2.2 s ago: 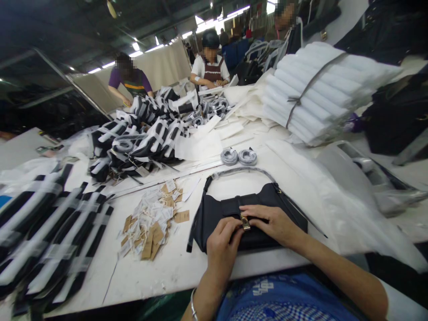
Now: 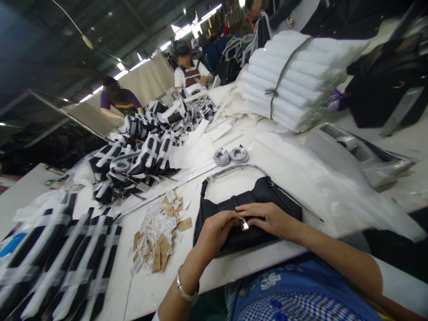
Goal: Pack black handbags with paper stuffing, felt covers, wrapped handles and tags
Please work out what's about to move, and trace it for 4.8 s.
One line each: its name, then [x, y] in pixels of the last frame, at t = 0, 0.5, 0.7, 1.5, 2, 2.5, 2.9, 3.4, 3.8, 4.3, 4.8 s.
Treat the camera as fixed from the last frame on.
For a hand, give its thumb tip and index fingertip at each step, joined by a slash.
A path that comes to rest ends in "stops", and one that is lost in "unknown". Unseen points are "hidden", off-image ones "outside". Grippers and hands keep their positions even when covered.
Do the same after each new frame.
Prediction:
left hand: [236, 221]/[241, 220] [238, 233]/[245, 229] [239, 234]/[246, 228] [244, 226]/[245, 227] [240, 219]/[244, 219] [244, 232]/[249, 229] [244, 233]/[246, 232] [246, 230]/[246, 230] [247, 228]/[246, 227] [247, 225]/[244, 226] [242, 223]/[242, 226]
right hand: [249, 222]/[237, 217] [247, 222]/[238, 217] [248, 222]/[238, 217] [248, 230]/[234, 212] [251, 233]/[233, 198] [250, 232]/[234, 200] stops

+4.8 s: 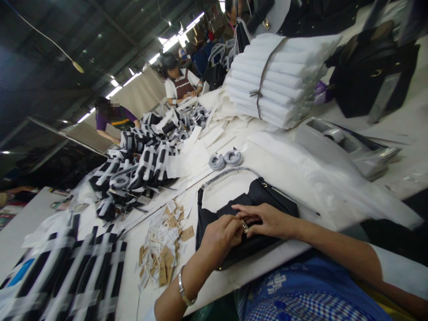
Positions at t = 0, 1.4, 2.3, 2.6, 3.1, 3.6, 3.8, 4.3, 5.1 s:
black handbag: [244, 222] [244, 223] [242, 229] [243, 230] [243, 231] [244, 230] [245, 230] [245, 230] [236, 234]
left hand: [239, 228]/[241, 230] [245, 229]/[244, 228] [210, 235]/[216, 238] [230, 235]/[232, 235] [242, 240]/[243, 236] [241, 241]/[245, 241] [241, 242]/[244, 244] [230, 245]/[234, 242] [240, 245]/[219, 219]
right hand: [248, 237]/[230, 208] [248, 238]/[230, 211] [249, 240]/[229, 211] [248, 241]/[229, 209] [250, 241]/[229, 213] [251, 240]/[228, 220] [250, 239]/[229, 219] [248, 242]/[230, 217] [238, 236]/[231, 239]

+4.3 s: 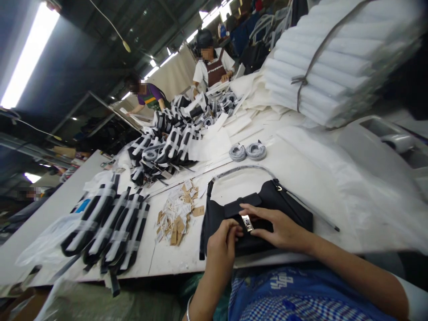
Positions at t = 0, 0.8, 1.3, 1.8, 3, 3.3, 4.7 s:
black handbag: [253, 220] [243, 222] [240, 226] [238, 226] [237, 225] [236, 225] [241, 224]
left hand: [235, 229]/[240, 228] [245, 232]/[229, 205] [244, 233]/[227, 205] [242, 232]/[227, 206] [243, 234]/[228, 207] [242, 233]/[228, 206] [244, 234]/[237, 213]
right hand: [253, 232]/[240, 205] [245, 224]/[237, 224] [242, 227]/[242, 227] [238, 227]/[240, 229] [237, 228]/[243, 232] [237, 224]/[242, 228] [241, 219]/[247, 221]

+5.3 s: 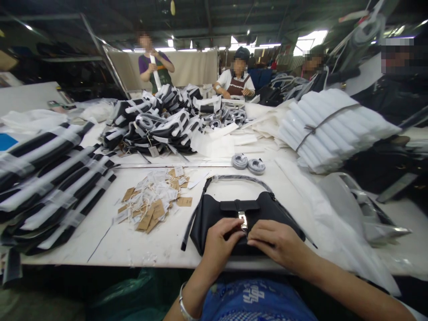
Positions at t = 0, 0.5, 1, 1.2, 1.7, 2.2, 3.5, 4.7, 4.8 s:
black handbag: [245, 225] [247, 227] [251, 230] [253, 230] [251, 229] [245, 222] hidden [245, 221] [244, 221]
thin white felt cover sheet: [217, 144] [217, 144] [217, 144] [217, 144] [217, 144] [217, 144] [217, 144] [240, 174] [239, 175]
left hand: [241, 232]/[245, 222] [237, 228]/[242, 230] [194, 282]/[197, 270] unknown
right hand: [250, 243]/[250, 245] [256, 223]/[243, 214] [257, 221]/[244, 203] [257, 224]/[245, 207] [258, 226]/[245, 214] [269, 238]/[251, 226] [247, 152]/[245, 148] [256, 199]/[250, 174] [255, 199]/[249, 175]

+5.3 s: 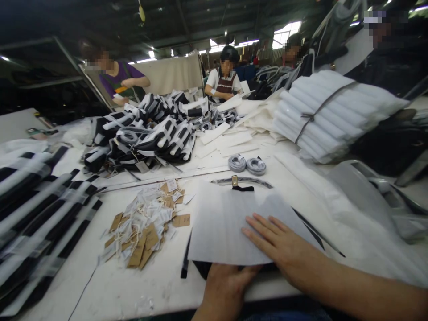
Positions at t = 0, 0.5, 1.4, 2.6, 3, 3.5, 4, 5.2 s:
black handbag: [249, 234] [248, 234] [247, 234] [251, 244] [252, 250] [251, 240] [253, 253] [251, 239]
thin white felt cover sheet: [244, 225] [250, 232] [246, 232] [249, 239] [250, 239] [249, 229] [252, 243] [256, 240]
right hand: [278, 249]/[244, 230] [263, 267]/[243, 241] [268, 252]/[251, 238] [275, 266]/[254, 236] [278, 254]/[261, 235] [262, 209]/[254, 201] [257, 206]/[246, 200] [237, 184]/[232, 181]

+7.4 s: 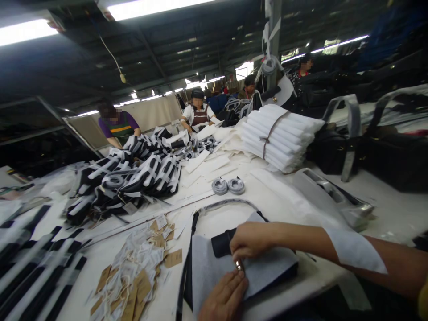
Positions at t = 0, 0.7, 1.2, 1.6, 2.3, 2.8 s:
black handbag: [237, 259] [235, 244] stops
thin white felt cover sheet: [239, 262] [236, 247] stops
white rectangular foam pad: [221, 172] [219, 172] [232, 240] [234, 241] [236, 251] [237, 248]
right hand: [233, 249]/[233, 249] [218, 172]/[218, 168] [231, 223]/[217, 221] [243, 253]/[229, 241] [247, 260]/[234, 255] [260, 174]/[257, 175]

